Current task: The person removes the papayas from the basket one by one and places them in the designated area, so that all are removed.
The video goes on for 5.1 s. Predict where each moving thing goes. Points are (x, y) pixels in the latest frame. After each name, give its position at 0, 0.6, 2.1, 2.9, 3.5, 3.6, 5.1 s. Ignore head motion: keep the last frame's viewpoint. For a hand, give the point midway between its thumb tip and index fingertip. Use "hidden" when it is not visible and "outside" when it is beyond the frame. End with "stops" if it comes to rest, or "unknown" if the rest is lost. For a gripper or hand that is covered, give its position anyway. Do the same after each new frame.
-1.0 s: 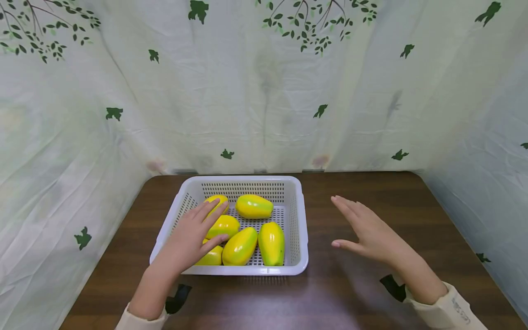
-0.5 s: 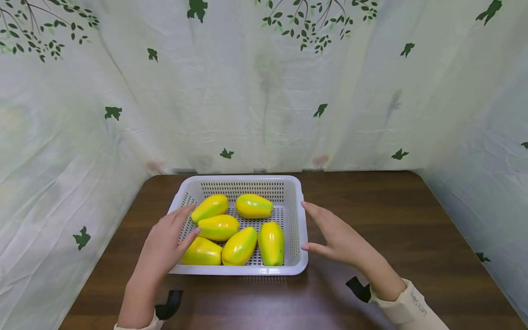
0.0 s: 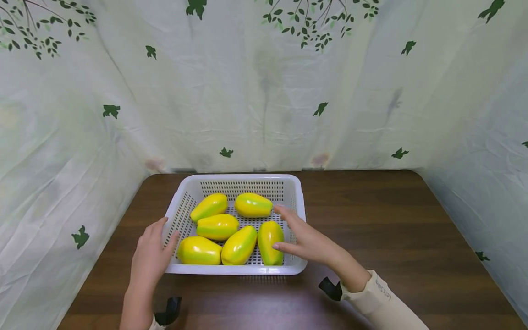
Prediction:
yellow papaya: (271, 243) (271, 243) (261, 225) (277, 213) (308, 201) (313, 200) (320, 213)
left hand: (164, 226) (159, 228) (155, 229) (153, 229) unknown
right hand: (265, 224) (253, 226) (250, 219) (271, 209) (305, 197) (309, 196) (318, 203)

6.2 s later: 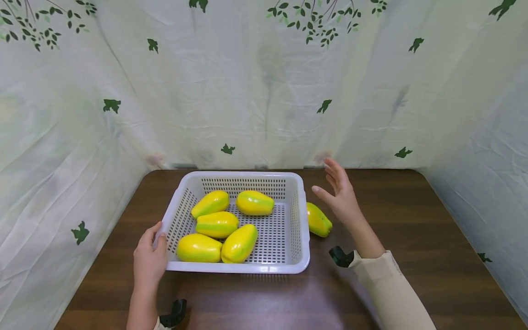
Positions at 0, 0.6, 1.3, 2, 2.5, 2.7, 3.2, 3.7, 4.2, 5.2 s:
yellow papaya: (255, 203) (255, 203) (255, 203) (254, 203) (251, 206) (251, 207) (250, 207) (246, 196) (246, 185) (252, 175)
right hand: (312, 173) (267, 168) (243, 184) (244, 197) (243, 203) (244, 204) (244, 203) (243, 193) (245, 183) (255, 178)

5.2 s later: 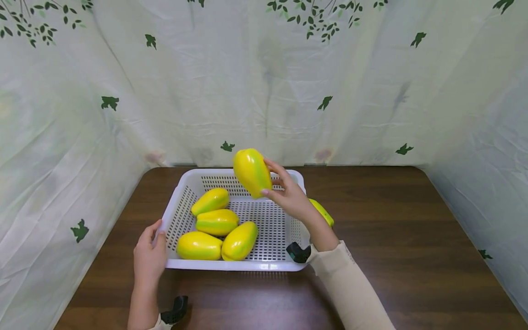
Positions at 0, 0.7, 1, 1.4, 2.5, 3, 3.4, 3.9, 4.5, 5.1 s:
yellow papaya: (252, 172) (291, 173) (306, 179) (327, 190) (332, 214) stops
right hand: (255, 175) (294, 178) (308, 183) (328, 193) (332, 214) (333, 213) (337, 208) (327, 195) (296, 180) (255, 180)

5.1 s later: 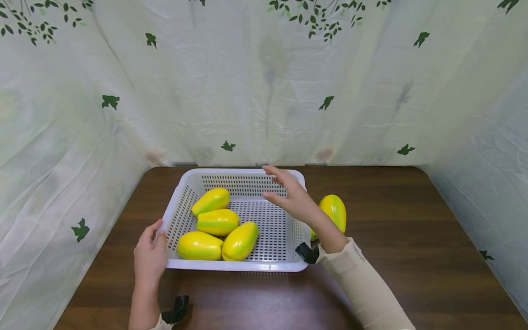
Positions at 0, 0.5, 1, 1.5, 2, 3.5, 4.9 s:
yellow papaya: (240, 241) (240, 241) (240, 241) (239, 242) (242, 244) (238, 220) (266, 172)
right hand: (256, 181) (237, 193) (227, 219) (230, 234) (232, 237) (230, 213) (267, 170)

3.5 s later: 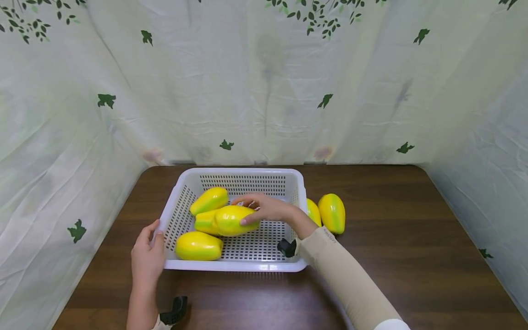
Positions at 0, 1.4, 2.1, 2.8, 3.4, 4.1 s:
yellow papaya: (236, 220) (264, 172) (311, 173) (354, 200) (360, 215) (360, 218)
right hand: (228, 213) (265, 169) (312, 171) (355, 198) (360, 211) (358, 211)

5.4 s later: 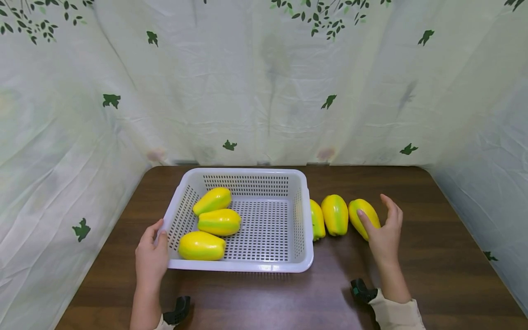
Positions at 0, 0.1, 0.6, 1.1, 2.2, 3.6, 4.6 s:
yellow papaya: (219, 222) (219, 222) (219, 222) (219, 222) (219, 222) (219, 222) (214, 208)
right hand: (362, 203) (361, 200) (347, 187) (317, 173) (236, 175) (210, 216) (209, 203)

